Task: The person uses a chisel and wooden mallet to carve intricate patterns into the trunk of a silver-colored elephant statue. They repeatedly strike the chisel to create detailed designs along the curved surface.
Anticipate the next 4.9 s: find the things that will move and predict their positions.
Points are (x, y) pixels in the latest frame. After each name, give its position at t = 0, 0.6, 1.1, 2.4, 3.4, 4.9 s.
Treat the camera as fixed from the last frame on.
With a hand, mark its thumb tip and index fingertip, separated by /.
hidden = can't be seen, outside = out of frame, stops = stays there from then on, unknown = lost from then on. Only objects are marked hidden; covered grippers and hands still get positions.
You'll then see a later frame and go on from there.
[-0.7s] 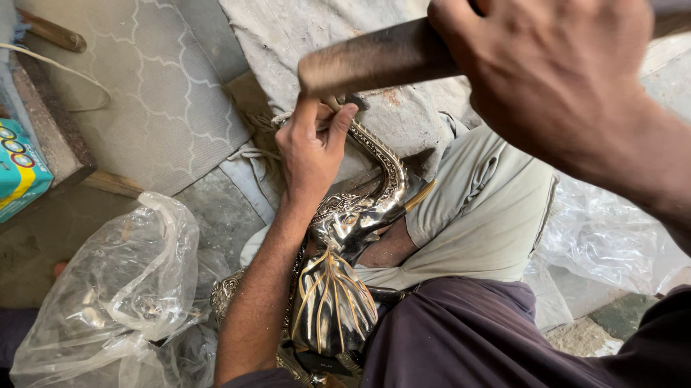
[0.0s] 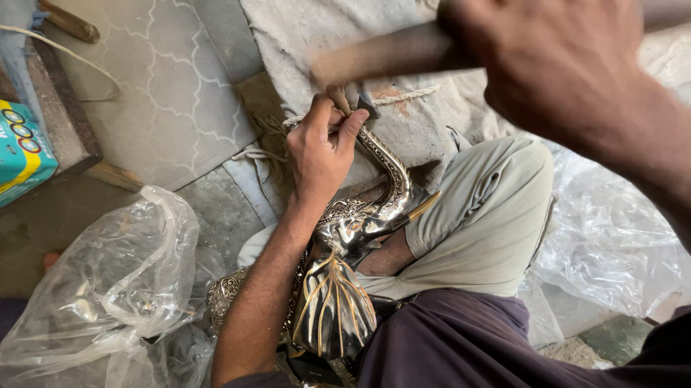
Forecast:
wooden mallet stick: (502, 38) (513, 48) (463, 43) (491, 16) (502, 39) (433, 21)
left hand: (364, 113)/(340, 117) (362, 119)/(343, 113) (363, 119)/(343, 105) (360, 109)/(338, 102) (361, 111)/(337, 98) (349, 107)/(325, 91)
right hand: (500, 44)/(486, 27) (487, 36)/(479, 20) (500, 58)/(494, 31) (488, 39)/(491, 17) (487, 37)/(477, 10) (451, 27)/outside

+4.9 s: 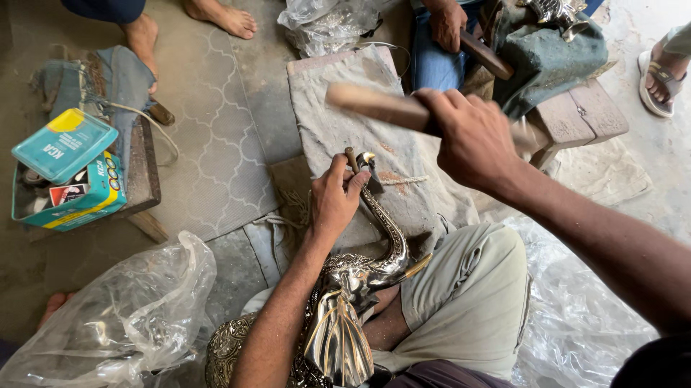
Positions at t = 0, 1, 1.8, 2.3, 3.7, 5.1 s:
wooden mallet stick: (434, 116) (441, 133) (449, 117) (444, 118) (516, 263) (480, 286)
small metal chisel: (353, 163) (351, 162) (348, 156) (355, 158) (423, 253) (423, 250)
left hand: (369, 171)/(352, 159) (369, 171)/(350, 165) (364, 167)/(347, 161) (372, 168)/(352, 166) (418, 274)/(426, 244) (415, 282)/(419, 257)
right hand: (446, 121)/(421, 91) (434, 137)/(422, 115) (460, 122)/(443, 91) (457, 128)/(442, 106) (495, 301)/(511, 293) (477, 321)/(488, 306)

